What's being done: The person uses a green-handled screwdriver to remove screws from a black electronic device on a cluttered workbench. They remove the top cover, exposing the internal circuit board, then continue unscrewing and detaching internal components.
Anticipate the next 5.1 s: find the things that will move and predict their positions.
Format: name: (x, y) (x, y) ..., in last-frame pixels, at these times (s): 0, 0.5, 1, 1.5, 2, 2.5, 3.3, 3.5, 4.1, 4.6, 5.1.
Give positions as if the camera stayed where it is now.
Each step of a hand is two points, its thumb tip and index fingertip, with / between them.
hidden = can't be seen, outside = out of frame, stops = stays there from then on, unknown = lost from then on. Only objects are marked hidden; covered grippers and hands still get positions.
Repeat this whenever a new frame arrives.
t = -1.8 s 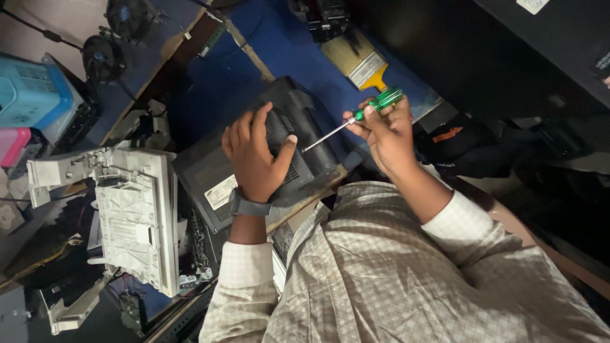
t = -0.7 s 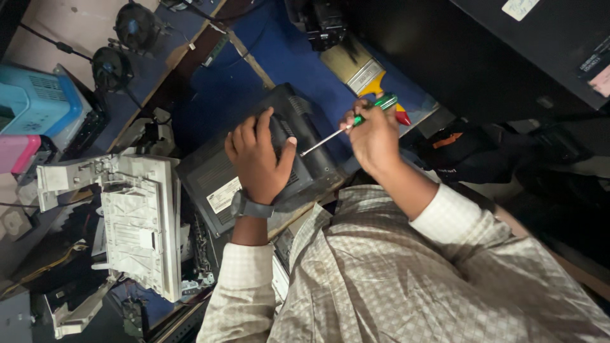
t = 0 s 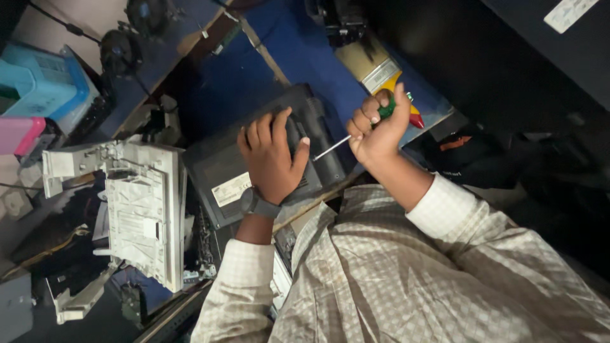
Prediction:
green-handled screwdriver: (372, 121) (367, 129) (372, 122) (370, 120) (371, 127) (370, 130) (371, 131) (375, 135) (371, 125) stops
left hand: (306, 141)/(286, 110) (316, 141)/(316, 120) (340, 144)/(339, 142) (336, 141)/(335, 141) (336, 141)/(337, 144) (335, 142)/(332, 149) (339, 145)/(334, 145) (341, 150)/(335, 147) (340, 145)/(334, 145) (340, 141)/(341, 138) (338, 144)/(340, 140)
right hand: (404, 86)/(385, 107) (383, 113)/(384, 128) (375, 126)/(362, 123) (379, 125)/(376, 117) (387, 129)/(379, 117) (381, 124)/(381, 117) (379, 144)/(384, 134) (373, 130)/(380, 128) (372, 138)/(374, 119) (380, 128)/(371, 115) (385, 129)/(381, 117)

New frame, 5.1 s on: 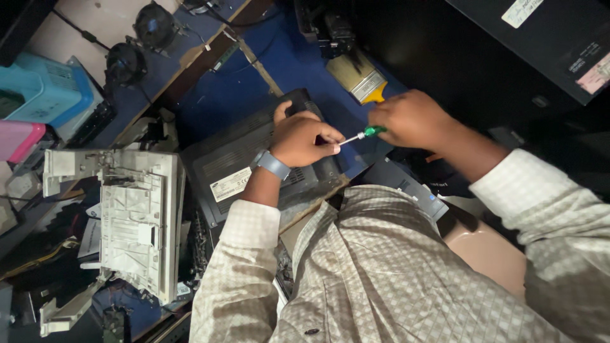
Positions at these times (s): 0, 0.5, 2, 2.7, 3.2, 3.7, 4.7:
green-handled screwdriver: (369, 131) (370, 129) (302, 64) (262, 140) (268, 139) stops
left hand: (336, 149)/(338, 145) (336, 148)/(334, 145) (303, 99)/(310, 102) (267, 172)/(273, 172) (273, 173)/(278, 169) stops
right hand: (381, 136)/(377, 124) (375, 138)/(377, 124) (323, 147)/(325, 150) (335, 151)/(332, 147) (339, 149)/(340, 153) (343, 155)/(338, 144) (348, 141)/(346, 135)

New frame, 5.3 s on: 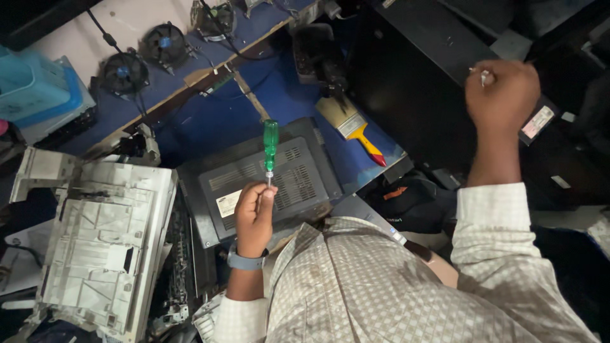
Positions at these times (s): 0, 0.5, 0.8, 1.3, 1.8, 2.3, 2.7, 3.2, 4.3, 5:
green-handled screwdriver: (270, 160) (303, 181) (314, 213) (313, 191) (244, 232) (222, 246) (237, 235) (222, 253) (179, 307) (171, 304)
black vented cover with white label: (261, 183) (261, 183) (261, 183) (247, 194) (177, 255) stops
black electronic device body: (261, 187) (261, 187) (261, 187) (253, 195) (200, 239) stops
left hand: (272, 190)/(274, 189) (294, 206)/(295, 204) (295, 239)/(289, 232) (218, 237)/(208, 225) (218, 260)/(218, 248) (233, 255)/(230, 246) (235, 257)/(231, 248) (232, 262)/(226, 255) (226, 273)/(205, 259) (217, 277)/(198, 264)
right hand: (483, 80)/(481, 72) (400, 134)/(397, 127) (328, 207)/(320, 198) (316, 170)/(311, 165) (247, 231)/(242, 209) (227, 246)/(217, 229) (229, 244)/(220, 228) (209, 277)/(194, 276) (180, 309)/(214, 269) (199, 302)/(184, 308)

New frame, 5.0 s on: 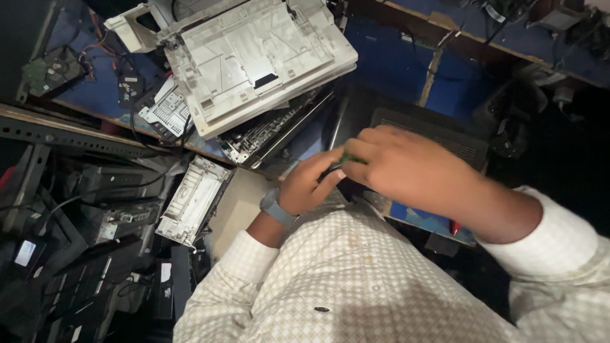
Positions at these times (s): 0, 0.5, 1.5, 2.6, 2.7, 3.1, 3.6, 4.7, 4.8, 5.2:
green-handled screwdriver: (347, 158) (333, 165) (335, 166) (328, 179) (328, 178) (330, 176) (323, 176) (265, 182) (267, 181) (271, 182)
left hand: (340, 174)/(345, 151) (343, 172)/(341, 155) (349, 176)/(342, 156) (351, 181)/(351, 166) (343, 184)/(350, 167) (349, 179)/(345, 163) (349, 185)/(330, 168) (289, 170)/(269, 171) (289, 171)/(271, 172) (293, 172)/(276, 171)
right hand: (368, 182)/(352, 172) (369, 187)/(339, 153) (364, 185)/(359, 162) (354, 191)/(345, 176) (359, 199)/(346, 183) (346, 199)/(339, 163) (369, 167)/(353, 136) (337, 187)/(333, 173) (333, 186)/(340, 170) (338, 182)/(337, 178)

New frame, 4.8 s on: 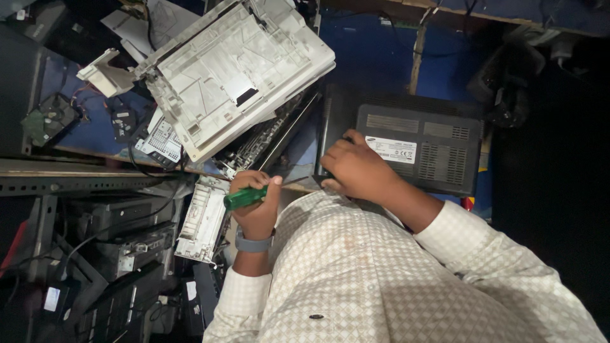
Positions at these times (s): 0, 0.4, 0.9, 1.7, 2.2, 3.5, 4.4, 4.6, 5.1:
green-handled screwdriver: (257, 193) (262, 193) (280, 172) (343, 155) (348, 145) (311, 147) stops
black vented cover with white label: (405, 143) (405, 143) (405, 143) (405, 143) (403, 145) (553, 144) (383, 44) (372, 47) (364, 55)
black electronic device body: (402, 147) (402, 147) (402, 147) (402, 147) (402, 147) (402, 147) (385, 153) (383, 150) (381, 149)
left hand: (278, 179)/(260, 183) (283, 179)/(265, 182) (299, 171)/(294, 168) (358, 159)/(349, 149) (364, 152)/(352, 133) (337, 151)/(339, 139) (322, 149)/(322, 144) stops
right hand: (327, 185)/(331, 168) (331, 181)/(329, 177) (453, 160)/(456, 153) outside (443, 175)/(471, 159) (605, 215)/outside (361, 93)/(359, 68) (361, 86)/(363, 81) (354, 95)/(359, 91)

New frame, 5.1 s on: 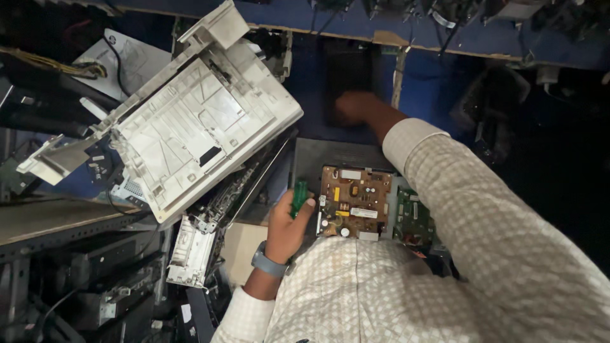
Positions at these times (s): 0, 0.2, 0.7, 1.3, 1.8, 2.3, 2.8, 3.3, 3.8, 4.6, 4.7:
green-handled screwdriver: (299, 198) (300, 198) (304, 199) (311, 191) (314, 193) (317, 195) (319, 196) (322, 197) stops
left hand: (312, 202)/(310, 199) (313, 202)/(311, 197) (320, 207)/(313, 195) (318, 199)/(320, 190) (329, 198)/(324, 193) (332, 200)/(325, 191) (332, 202)/(326, 190) (336, 203)/(322, 194) stops
right hand: (342, 123)/(347, 117) (339, 123)/(344, 118) (394, 127)/(392, 117) (456, 203)/(439, 192) (465, 213)/(468, 203) (441, 207)/(450, 196) (435, 198)/(441, 193) (445, 194)/(448, 188) (423, 207)/(419, 194) (418, 196)/(418, 197) (420, 196)/(418, 198)

